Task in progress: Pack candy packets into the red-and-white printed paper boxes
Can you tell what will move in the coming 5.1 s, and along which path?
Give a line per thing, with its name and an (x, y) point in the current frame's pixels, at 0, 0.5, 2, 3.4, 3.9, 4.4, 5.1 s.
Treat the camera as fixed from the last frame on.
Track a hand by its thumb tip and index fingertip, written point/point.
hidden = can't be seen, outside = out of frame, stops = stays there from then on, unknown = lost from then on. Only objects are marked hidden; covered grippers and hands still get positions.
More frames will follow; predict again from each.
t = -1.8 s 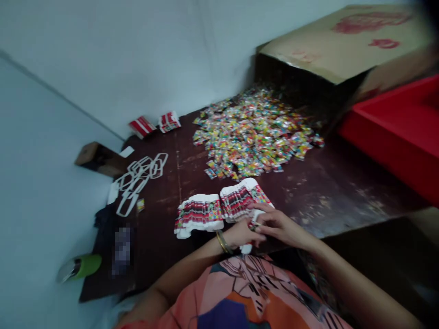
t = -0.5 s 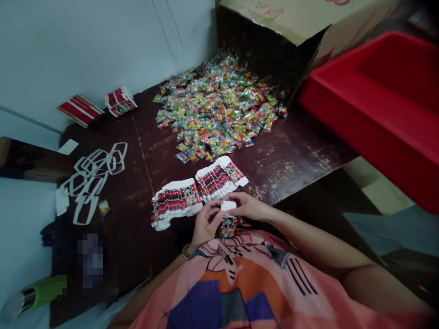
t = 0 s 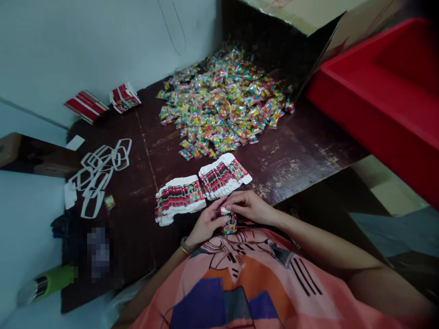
red-and-white printed paper box: (229, 220) (215, 220) (227, 187) (238, 193) (236, 194) (243, 201) hidden
left hand: (229, 216)/(230, 197) (212, 224)/(224, 212) (231, 184)/(232, 183) (236, 191)/(241, 189) (240, 199)/(243, 188) (247, 196)/(248, 184) (230, 192)/(236, 189)
right hand: (228, 209)/(222, 211) (260, 136)/(263, 125) (263, 209)/(256, 202) (239, 193)/(236, 185) (241, 191)/(232, 188) (247, 193)/(239, 187) (246, 185)/(240, 184)

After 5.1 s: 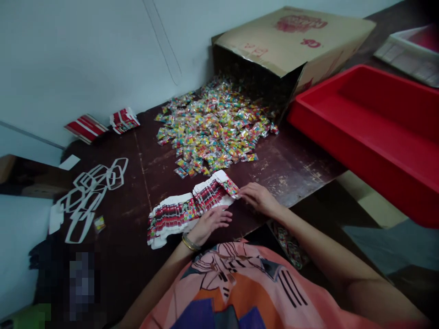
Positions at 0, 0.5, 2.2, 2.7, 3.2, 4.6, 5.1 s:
red-and-white printed paper box: (230, 189) (226, 222) (230, 234) (230, 238) (231, 235) (227, 212) (225, 208)
left hand: (223, 210)/(229, 207) (233, 224)/(236, 223) (229, 236)/(228, 215) (227, 227)/(233, 217) (232, 237)/(235, 210) (235, 224)/(233, 208) (223, 200)/(231, 203)
right hand: (238, 203)/(233, 202) (229, 212)/(228, 208) (227, 238)/(226, 238) (229, 225)/(225, 227) (231, 217)/(225, 217) (230, 198)/(232, 195) (234, 204)/(231, 202)

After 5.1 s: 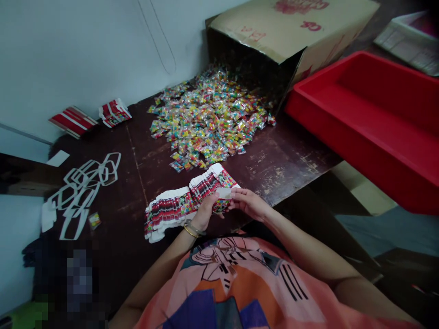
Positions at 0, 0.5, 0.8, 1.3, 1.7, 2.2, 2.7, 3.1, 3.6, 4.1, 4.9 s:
red-and-white printed paper box: (222, 201) (221, 205) (224, 208) (283, 222) hidden hidden hidden hidden hidden hidden hidden
red-and-white printed paper box: (225, 177) (225, 177) (225, 177) (225, 177) (223, 195) (240, 209) (231, 211) (231, 228) (226, 228) (222, 228) (217, 198)
left hand: (220, 193)/(228, 196) (221, 199)/(229, 196) (228, 204)/(232, 198) (230, 200)/(232, 197) (223, 193)/(230, 193) (249, 214)/(247, 208) (234, 205)/(226, 193) (227, 217)/(228, 208) (226, 223)/(230, 205) (227, 224)/(229, 206) (223, 199)/(221, 193)
right hand: (232, 196)/(228, 195) (228, 201)/(218, 196) (230, 198)/(223, 195) (247, 203)/(240, 194) (231, 208)/(225, 203) (235, 208)/(239, 207) (238, 199)/(238, 194) (233, 222)/(228, 216) (224, 214)/(222, 216) (229, 202)/(222, 200) (244, 226)/(237, 208)

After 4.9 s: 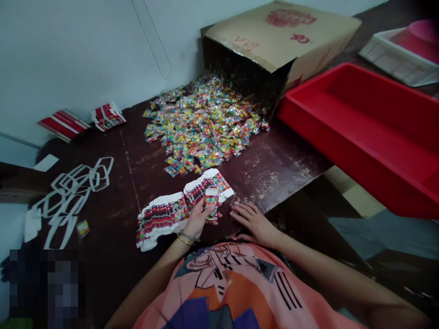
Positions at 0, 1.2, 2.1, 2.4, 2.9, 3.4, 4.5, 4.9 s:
red-and-white printed paper box: (211, 204) (223, 214) (218, 210) (220, 209) (257, 220) hidden hidden hidden
red-and-white printed paper box: (221, 183) (221, 183) (221, 183) (221, 183) (221, 183) (218, 189) (220, 222) (221, 233)
left hand: (217, 205)/(215, 198) (223, 215)/(228, 213) (227, 218)/(226, 205) (229, 218)/(225, 205) (235, 221)/(234, 204) (212, 209)/(218, 206) (219, 216)/(211, 207) (217, 226)/(218, 210)
right hand: (239, 231)/(231, 214) (222, 216)/(216, 209) (225, 207)/(220, 203) (226, 203)/(221, 203) (248, 204)/(242, 206) (229, 201)/(222, 199) (225, 208)/(227, 208) (220, 228)/(219, 226)

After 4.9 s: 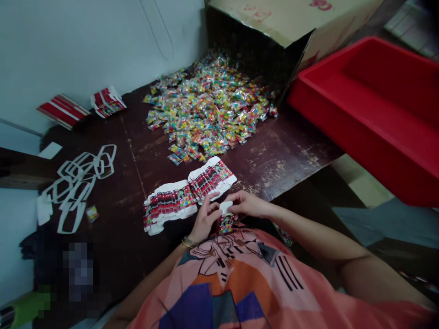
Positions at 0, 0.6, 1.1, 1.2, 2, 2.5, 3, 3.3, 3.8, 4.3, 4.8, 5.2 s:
red-and-white printed paper box: (226, 219) (222, 221) (222, 220) (222, 223) (204, 193) (225, 192) (222, 200) (222, 206) (226, 200) (219, 201) (233, 207) hidden
colorful candy packet: hidden hidden hidden hidden (238, 160) (229, 177) hidden hidden hidden hidden hidden hidden
small bunch of candy packets: hidden hidden hidden hidden (241, 148) (239, 157) stops
left hand: (223, 212)/(223, 197) (219, 216)/(223, 193) (223, 217)/(227, 200) (223, 217)/(225, 198) (207, 206)/(209, 194) (233, 202)/(228, 184) (229, 213)/(228, 196) (220, 196)/(229, 200) (225, 204)/(231, 199) (221, 205)/(226, 193) (231, 205)/(236, 194) (217, 196)/(221, 192)
right hand: (226, 214)/(224, 212) (221, 212)/(216, 211) (222, 208)/(218, 209) (223, 215)/(216, 212) (248, 160)/(245, 153) (238, 171)/(236, 170) (227, 187)/(227, 189) (225, 193)/(223, 186) (225, 202)/(220, 194) (225, 199)/(215, 194) (240, 197)/(230, 194) (234, 184)/(228, 177)

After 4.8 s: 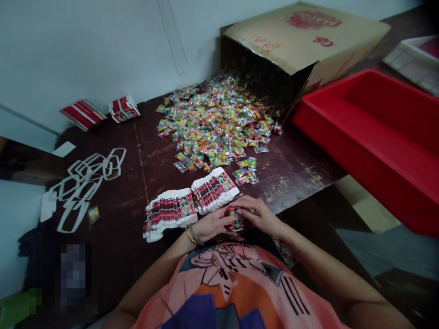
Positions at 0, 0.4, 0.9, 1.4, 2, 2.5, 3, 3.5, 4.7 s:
red-and-white printed paper box: (226, 182) (226, 181) (216, 209) (221, 222) (226, 231) (220, 239) (222, 240) (222, 238) (222, 217)
left hand: (234, 218)/(239, 206) (221, 207)/(224, 203) (227, 211)/(228, 208) (239, 226)/(233, 223) (226, 226)/(224, 221) (217, 228)/(222, 208) (223, 239)/(223, 210) (225, 237)/(230, 216) (230, 223)/(229, 211)
right hand: (243, 210)/(233, 206) (238, 196)/(232, 188) (226, 218)/(219, 210) (226, 223)/(229, 225) (231, 220)/(229, 216) (217, 223)/(217, 229) (224, 234)/(215, 231) (227, 235)/(214, 236) (230, 207)/(227, 205)

